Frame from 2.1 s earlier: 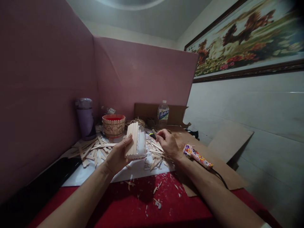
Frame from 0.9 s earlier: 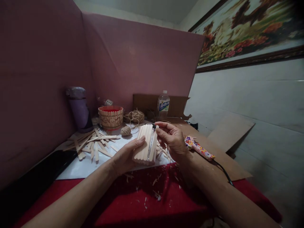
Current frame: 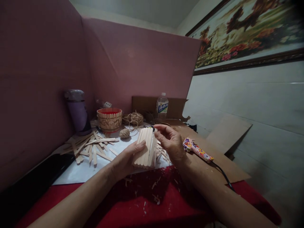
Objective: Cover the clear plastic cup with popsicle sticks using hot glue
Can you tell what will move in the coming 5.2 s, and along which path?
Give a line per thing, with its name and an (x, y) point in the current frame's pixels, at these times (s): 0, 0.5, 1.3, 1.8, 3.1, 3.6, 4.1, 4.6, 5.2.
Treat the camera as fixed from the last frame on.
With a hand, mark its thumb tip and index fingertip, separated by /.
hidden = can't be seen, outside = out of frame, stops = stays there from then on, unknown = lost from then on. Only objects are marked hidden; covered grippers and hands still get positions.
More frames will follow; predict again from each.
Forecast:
clear plastic cup partly covered with popsicle sticks: (145, 148) (146, 148) (144, 146) (143, 145) (133, 137) (133, 136) (133, 135) (133, 135) (135, 137)
left hand: (145, 142)/(152, 140) (148, 143)/(154, 140) (147, 143)/(147, 131) (146, 141)/(146, 130) (135, 132)/(139, 130) (136, 132)/(137, 129) (135, 132)/(134, 127) (137, 133)/(134, 127) (139, 134)/(138, 128)
right hand: (154, 132)/(154, 128) (154, 132)/(153, 128) (152, 134)/(151, 127) (152, 133)/(150, 127) (148, 148)/(142, 145) (151, 148)/(144, 144) (153, 149)/(144, 142) (152, 151)/(142, 143) (152, 150)/(142, 140)

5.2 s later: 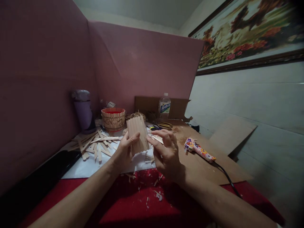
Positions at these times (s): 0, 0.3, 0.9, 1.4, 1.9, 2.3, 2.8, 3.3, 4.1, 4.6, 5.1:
clear plastic cup partly covered with popsicle sticks: (138, 136) (138, 136) (137, 135) (140, 138) (141, 140) (131, 135) (136, 140) stops
left hand: (142, 132)/(141, 126) (141, 133)/(141, 126) (141, 133)/(137, 127) (145, 137)/(142, 128) (145, 139)/(142, 128) (137, 137)/(130, 126) (141, 145)/(136, 131) (142, 148)/(139, 132) (142, 143)/(136, 126) (143, 145)/(140, 129) (144, 145)/(140, 128)
right hand: (155, 148)/(145, 138) (154, 148)/(145, 139) (155, 146)/(146, 136) (156, 146)/(146, 130) (156, 145)/(146, 131) (157, 139)/(153, 130) (156, 139)/(152, 132) (155, 141)/(150, 134) (150, 135)/(142, 128) (148, 141)/(142, 130) (149, 140)/(142, 131)

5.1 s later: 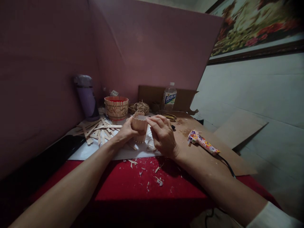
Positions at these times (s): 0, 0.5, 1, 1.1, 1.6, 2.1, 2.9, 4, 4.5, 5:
left hand: (146, 134)/(142, 117) (146, 133)/(142, 117) (145, 133)/(141, 117) (145, 132)/(140, 117) (144, 131)/(138, 119) (143, 133)/(138, 119) (145, 132)/(137, 120) (141, 133)/(135, 120) (143, 132)/(134, 117) (142, 121)/(146, 121)
right hand: (151, 129)/(144, 119) (151, 130)/(145, 120) (152, 129)/(144, 118) (153, 128)/(146, 116) (151, 140)/(146, 143) (150, 143)/(145, 145) (151, 144)/(143, 142) (152, 141)/(146, 143) (152, 141)/(145, 144) (149, 137)/(152, 118)

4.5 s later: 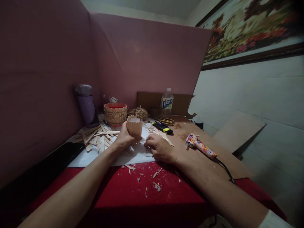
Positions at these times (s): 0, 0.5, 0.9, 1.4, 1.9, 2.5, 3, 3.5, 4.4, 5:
clear plastic cup partly covered with popsicle sticks: (134, 129) (138, 129) (139, 131) (138, 131) (138, 129) (143, 138) (145, 141) (146, 142) (146, 143) (144, 139)
left hand: (142, 138)/(132, 123) (140, 127)/(144, 127) (142, 129)/(147, 129) (143, 128)/(146, 127) (144, 128)/(144, 124) (148, 139)/(150, 126) (155, 139)/(148, 128) (156, 140)/(149, 129) (156, 138)/(149, 129) (153, 134)/(147, 126)
right hand: (150, 146)/(144, 149) (147, 143)/(149, 123) (146, 143)/(144, 127) (146, 142)/(143, 130) (146, 143)/(143, 129) (155, 133)/(153, 118) (154, 130)/(153, 128) (155, 128)/(155, 129) (154, 128)/(155, 126) (155, 127)/(155, 122)

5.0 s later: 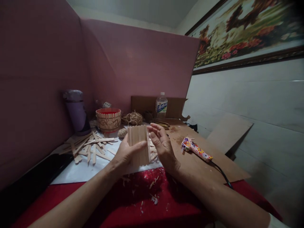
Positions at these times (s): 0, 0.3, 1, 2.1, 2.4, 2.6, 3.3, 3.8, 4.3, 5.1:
left hand: (148, 141)/(142, 132) (146, 140)/(138, 131) (146, 141)/(138, 131) (135, 136)/(133, 141) (134, 136)/(133, 140) (134, 136)/(133, 140) (134, 136)/(132, 140) (136, 137)/(134, 141) (132, 135)/(131, 139) (128, 134)/(127, 134)
right hand: (149, 134)/(150, 128) (145, 138)/(147, 130) (146, 138)/(145, 132) (139, 154)/(138, 136) (141, 147)/(137, 136) (141, 147)/(136, 135) (142, 147)/(136, 136) (144, 145)/(137, 137) (146, 139)/(139, 136) (145, 140)/(139, 138)

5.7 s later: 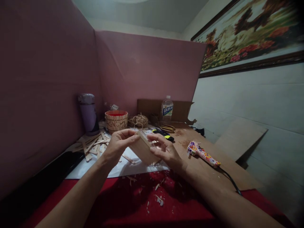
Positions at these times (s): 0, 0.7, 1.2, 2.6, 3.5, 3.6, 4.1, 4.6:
clear plastic cup partly covered with popsicle sticks: (144, 148) (144, 144) (144, 142) (143, 151) (133, 134) (134, 134) (126, 131) (121, 130)
left hand: (141, 136)/(140, 138) (148, 147)/(149, 149) (150, 148)/(151, 146) (151, 150)/(147, 137) (142, 139)/(130, 125) (141, 138)/(130, 124) (135, 131)/(123, 125) (132, 130)/(117, 126)
right hand: (150, 149)/(147, 138) (150, 150)/(148, 134) (149, 151)/(150, 150) (153, 142)/(150, 146) (158, 135)/(155, 135) (158, 135)/(155, 135) (140, 156)/(141, 148) (137, 159)/(141, 155)

